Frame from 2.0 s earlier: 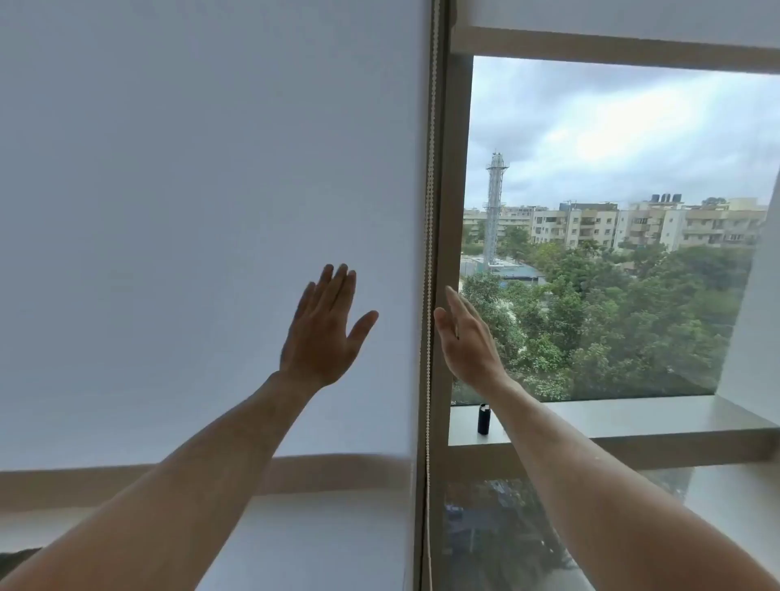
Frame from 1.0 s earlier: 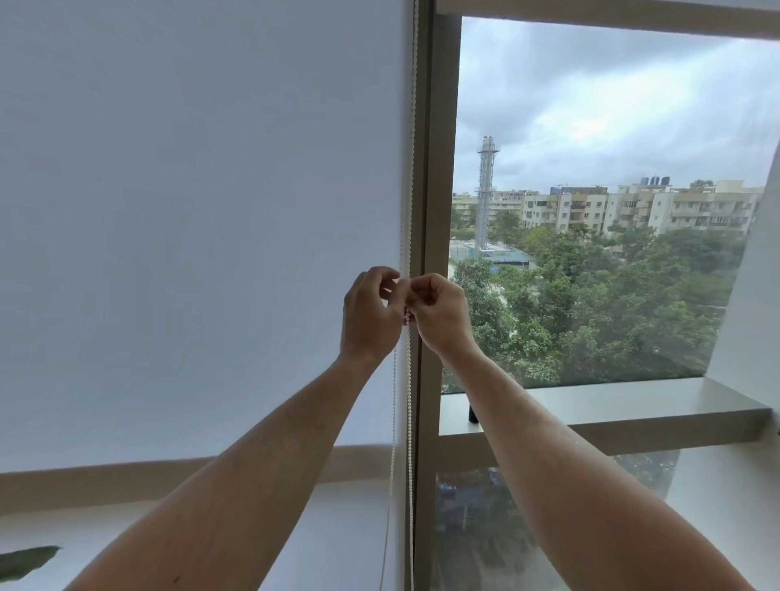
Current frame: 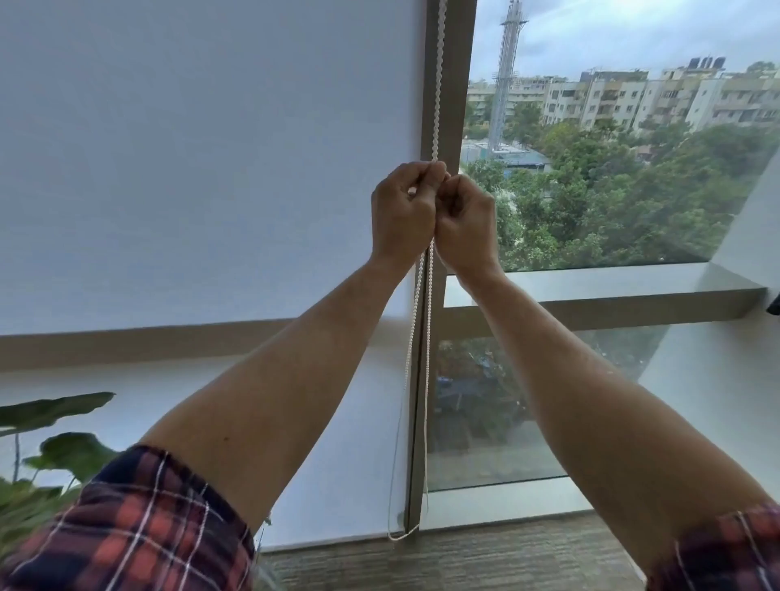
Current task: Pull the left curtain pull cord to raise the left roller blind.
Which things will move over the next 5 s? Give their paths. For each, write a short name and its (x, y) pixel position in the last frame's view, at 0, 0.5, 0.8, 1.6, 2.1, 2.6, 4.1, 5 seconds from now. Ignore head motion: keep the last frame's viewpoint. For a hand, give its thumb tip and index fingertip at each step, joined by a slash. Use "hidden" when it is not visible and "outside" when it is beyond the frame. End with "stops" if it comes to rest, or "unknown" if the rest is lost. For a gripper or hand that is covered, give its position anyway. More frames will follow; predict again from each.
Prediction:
white beaded pull cord: (431, 244) (442, 253) (429, 255) (426, 286) (424, 299) (421, 310) (421, 287) (426, 298)
wide white roller blind: (210, 256) (210, 256) (222, 287) (231, 292) (241, 299) (239, 304) (230, 300) (235, 282)
left hand: (437, 171)/(445, 184) (434, 163)/(433, 148) (427, 234)/(433, 231) (411, 219)/(396, 206) (426, 210)/(431, 212) (425, 277)/(434, 283) (419, 187)/(439, 199) (420, 297)/(428, 313)
right hand: (431, 199)/(434, 208) (450, 175)/(448, 184) (455, 150)/(470, 135) (429, 222)/(425, 228) (426, 251)/(422, 258) (417, 313)/(417, 282) (423, 284)/(417, 304) (430, 201)/(412, 219)

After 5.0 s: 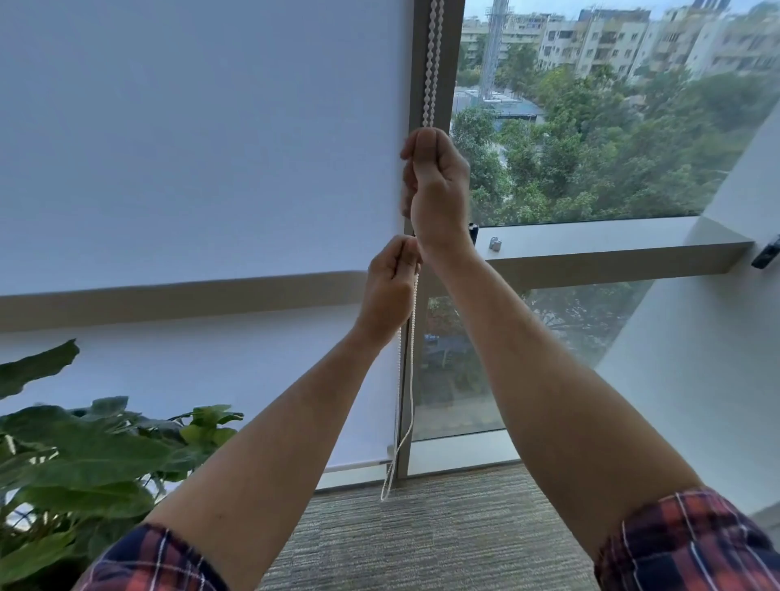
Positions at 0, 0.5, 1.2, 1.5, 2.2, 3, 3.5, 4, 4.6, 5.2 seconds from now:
white beaded pull cord: (418, 250) (417, 227) (416, 232) (411, 218) (416, 223) (416, 220) (411, 233) (411, 236) (412, 215) (417, 243)
wide white roller blind: (205, 229) (199, 223) (202, 207) (205, 206) (193, 209) (204, 192) (207, 193) (202, 187) (208, 180) (203, 160)
left hand: (412, 250)/(420, 266) (389, 122)/(425, 130) (413, 147)/(435, 172) (410, 219)/(423, 247) (404, 114)/(437, 118) (413, 207)/(425, 236) (412, 241)/(441, 268) (417, 107)/(444, 130) (409, 203)/(426, 222) (418, 285)/(428, 300)
right hand: (423, 140)/(404, 160) (420, 173)/(404, 197) (443, 205)/(415, 222) (425, 122)/(394, 139) (413, 215)/(403, 244) (445, 120)/(404, 128) (425, 125)/(411, 155) (410, 243)/(404, 268) (441, 130)/(407, 139) (420, 210)/(410, 237)

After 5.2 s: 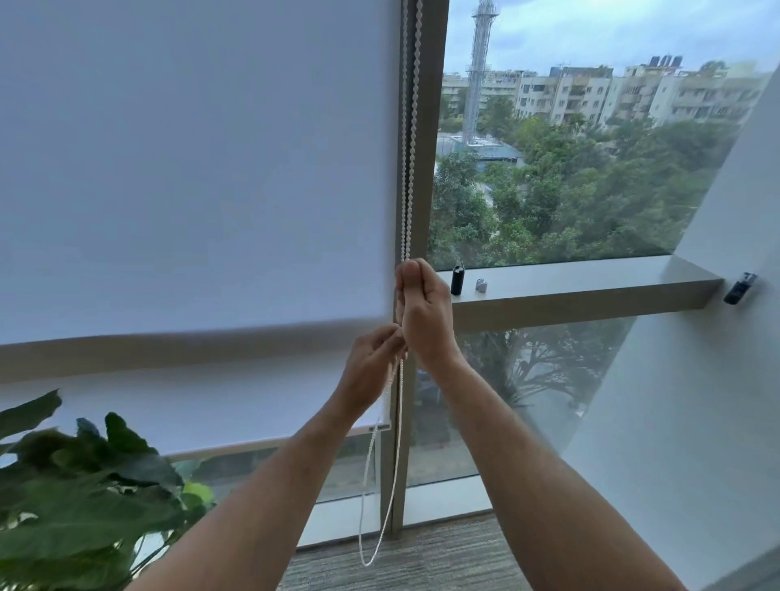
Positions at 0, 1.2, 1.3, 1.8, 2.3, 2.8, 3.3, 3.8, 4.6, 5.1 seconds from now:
white beaded pull cord: (403, 292) (398, 287) (396, 290) (403, 273) (399, 273) (403, 288) (404, 277) (402, 260) (404, 209) (409, 181)
wide white roller blind: (199, 222) (206, 208) (203, 210) (208, 201) (209, 184) (205, 180) (203, 167) (196, 134) (147, 55) (136, 19)
left hand: (405, 332)/(415, 347) (393, 311)/(410, 323) (394, 317)/(413, 332) (398, 187)/(422, 188) (392, 261)/(409, 273) (401, 313)/(412, 329) (401, 204)/(428, 217) (395, 270)/(409, 288) (411, 65)/(441, 100) (406, 187)/(425, 219)
right hand: (405, 263)/(396, 289) (401, 188)/(385, 209) (397, 203)/(386, 227) (400, 274)/(392, 297) (417, 257)/(396, 268) (403, 229)/(395, 258) (399, 288)/(394, 313) (405, 187)/(381, 193) (400, 243)/(392, 271) (422, 25)/(391, 44)

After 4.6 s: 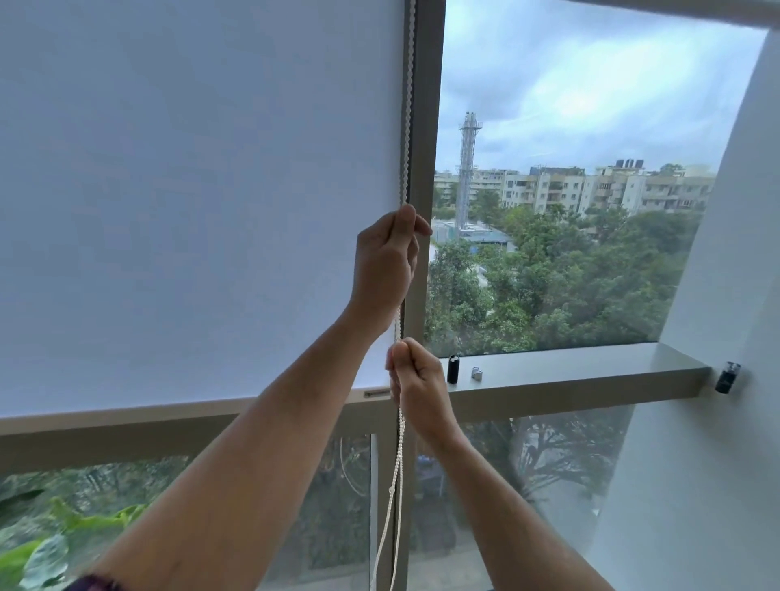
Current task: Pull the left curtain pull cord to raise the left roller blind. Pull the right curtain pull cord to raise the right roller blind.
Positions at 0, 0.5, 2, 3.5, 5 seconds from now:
white beaded pull cord: (400, 317) (404, 293) (414, 269) (411, 201) (396, 128)
wide white roller blind: (200, 207) (196, 183) (176, 104) outside outside
left hand: (405, 210)/(429, 236) (402, 298)/(419, 326) (415, 287)/(435, 310) (400, 254)/(418, 234) (376, 192)/(405, 228)
right hand: (396, 344)/(390, 371) (413, 183)/(389, 194) (420, 161)/(403, 187) (408, 216)/(393, 232) (396, 49)/(373, 81)

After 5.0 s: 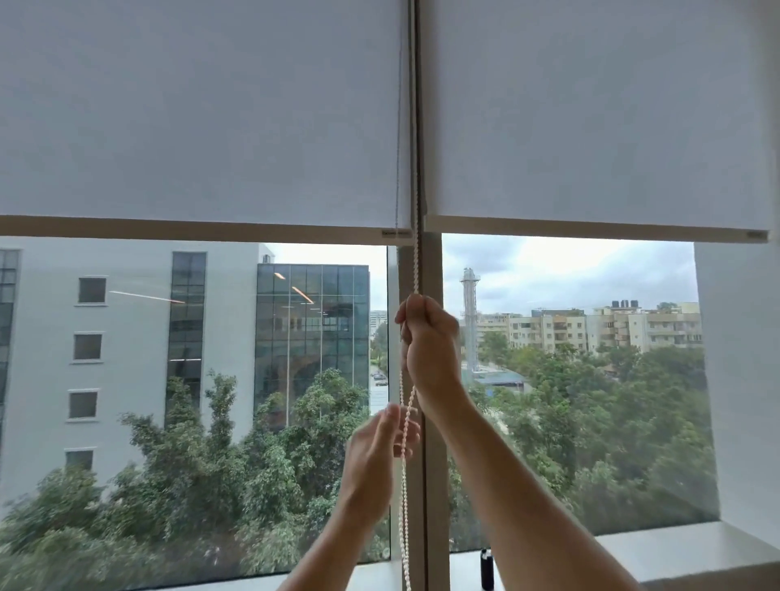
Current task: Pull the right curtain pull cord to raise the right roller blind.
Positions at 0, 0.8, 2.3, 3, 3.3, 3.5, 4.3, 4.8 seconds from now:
white beaded pull cord: (413, 353) (422, 270) (418, 209) (412, 209) (416, 179) (420, 165) (407, 141) (414, 126)
wide white roller blind: (205, 122) (189, 42) outside outside outside outside outside outside
left hand: (400, 406)/(424, 429) (410, 253)/(429, 276) (421, 226)/(441, 238) (413, 104)/(427, 129) (406, 103)/(431, 117) (418, 150)/(444, 152) (403, 46)/(419, 82) (413, 140)/(439, 147)
right hand: (410, 299)/(395, 325) (448, 206)/(414, 239) (437, 94)/(403, 124) (412, 220)/(401, 249) (411, 204)/(387, 225) (447, 92)/(410, 127) (407, 152)/(388, 171) (441, 134)/(406, 166)

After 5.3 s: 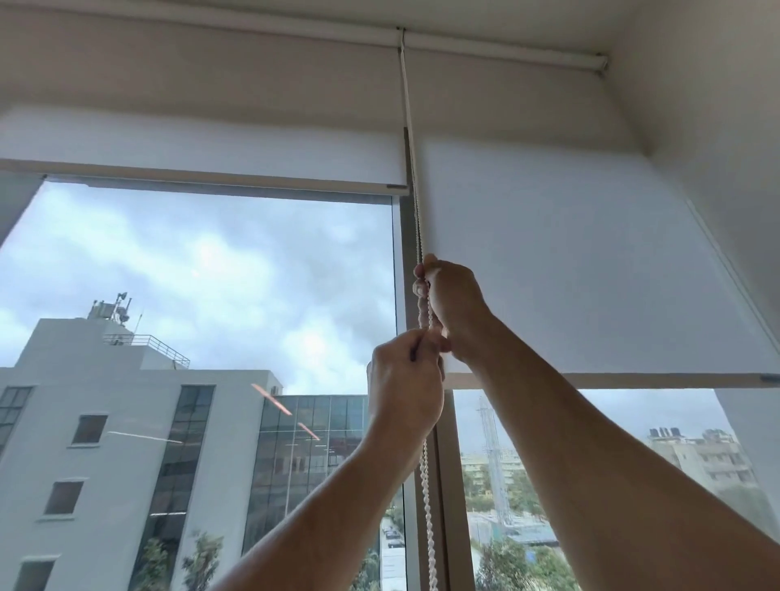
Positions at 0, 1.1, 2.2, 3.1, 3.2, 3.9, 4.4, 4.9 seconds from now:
white beaded pull cord: (423, 319) (423, 331) (424, 325) (425, 336) (423, 335) (452, 486) outside outside
wide white roller blind: (201, 102) (205, 81) (199, 68) (177, 51) (170, 53) hidden hidden hidden
left hand: (431, 330)/(458, 352) (414, 328)/(434, 337) (425, 261)/(436, 281) (429, 376)/(447, 404) (427, 375)/(447, 402) (465, 518)/(469, 525) outside outside
right hand: (428, 285)/(417, 280) (418, 374)/(400, 385) (420, 326)/(408, 343) (427, 313)/(408, 308) (426, 312)/(408, 309) (442, 441)/(435, 441) outside outside

